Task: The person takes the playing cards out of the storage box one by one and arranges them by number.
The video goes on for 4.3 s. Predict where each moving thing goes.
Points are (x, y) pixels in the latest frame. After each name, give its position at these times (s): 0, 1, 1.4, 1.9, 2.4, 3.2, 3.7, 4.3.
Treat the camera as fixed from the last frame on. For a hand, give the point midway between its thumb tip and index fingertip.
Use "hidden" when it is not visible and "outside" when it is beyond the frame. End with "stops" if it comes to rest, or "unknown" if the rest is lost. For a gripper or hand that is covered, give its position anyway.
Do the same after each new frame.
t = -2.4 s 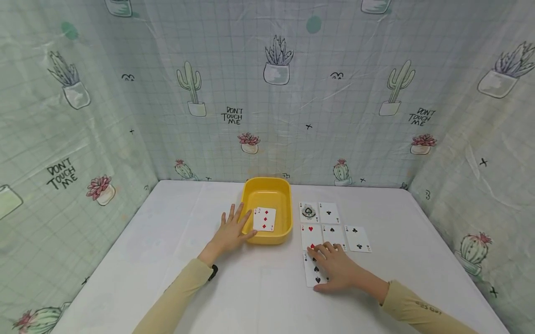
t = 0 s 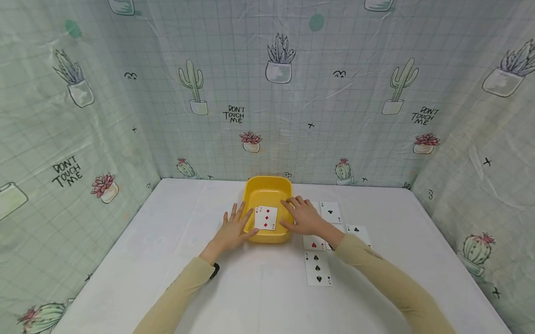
right hand: (278, 212) (266, 215) (264, 218) (263, 220) (262, 221) (263, 220) (264, 217) (269, 209)

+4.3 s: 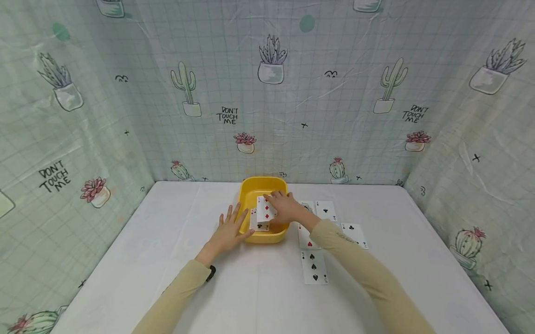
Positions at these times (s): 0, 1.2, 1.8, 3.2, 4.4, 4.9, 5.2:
three of diamonds card: (267, 209) (291, 221) (308, 230) (337, 263) (340, 266) (336, 268) (336, 268)
right hand: (264, 209) (289, 221) (307, 234) (336, 264) (338, 267) (328, 251) (321, 242)

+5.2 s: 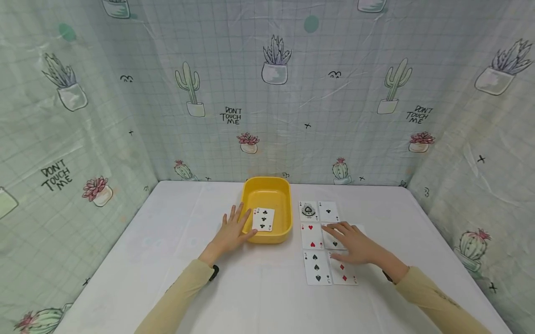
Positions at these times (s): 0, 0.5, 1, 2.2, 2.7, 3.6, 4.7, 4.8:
three of clubs card: (263, 220) (263, 220) (263, 220) (263, 220) (264, 219) (264, 219) (267, 212) (267, 210)
right hand: (325, 242) (310, 231) (292, 218) (263, 215) (258, 220) (259, 219) (264, 213) (264, 212)

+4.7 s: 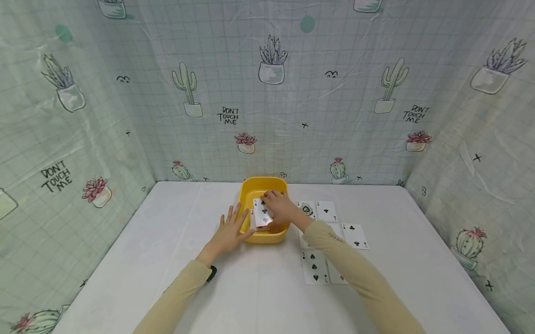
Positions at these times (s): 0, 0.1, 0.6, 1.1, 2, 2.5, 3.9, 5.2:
three of clubs card: (264, 212) (265, 210) (273, 207) (289, 210) (326, 230) (345, 242) (365, 266) (366, 265)
right hand: (261, 213) (262, 212) (270, 208) (288, 212) (323, 230) (344, 244) (364, 265) (355, 250)

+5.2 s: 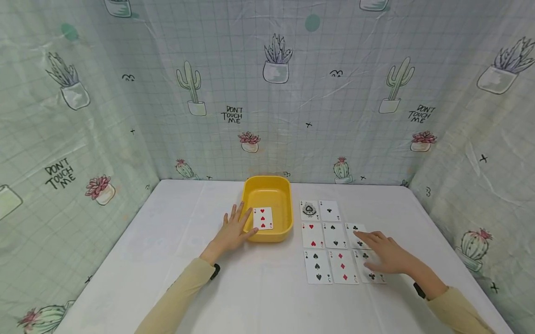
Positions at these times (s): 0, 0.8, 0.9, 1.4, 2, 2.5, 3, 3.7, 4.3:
right hand: (358, 250) (323, 223) (320, 221) (302, 214) (282, 209) (267, 213) (260, 218) stops

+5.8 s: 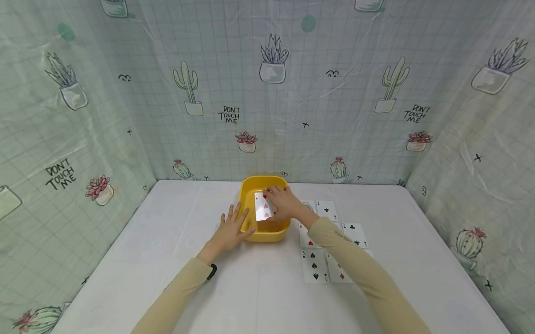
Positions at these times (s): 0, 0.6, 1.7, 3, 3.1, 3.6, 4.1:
three of hearts card: (265, 206) (279, 206) (310, 224) (364, 250) (369, 253) (390, 260) (391, 263)
right hand: (263, 206) (276, 206) (306, 225) (364, 252) (369, 254) (389, 263) (390, 265)

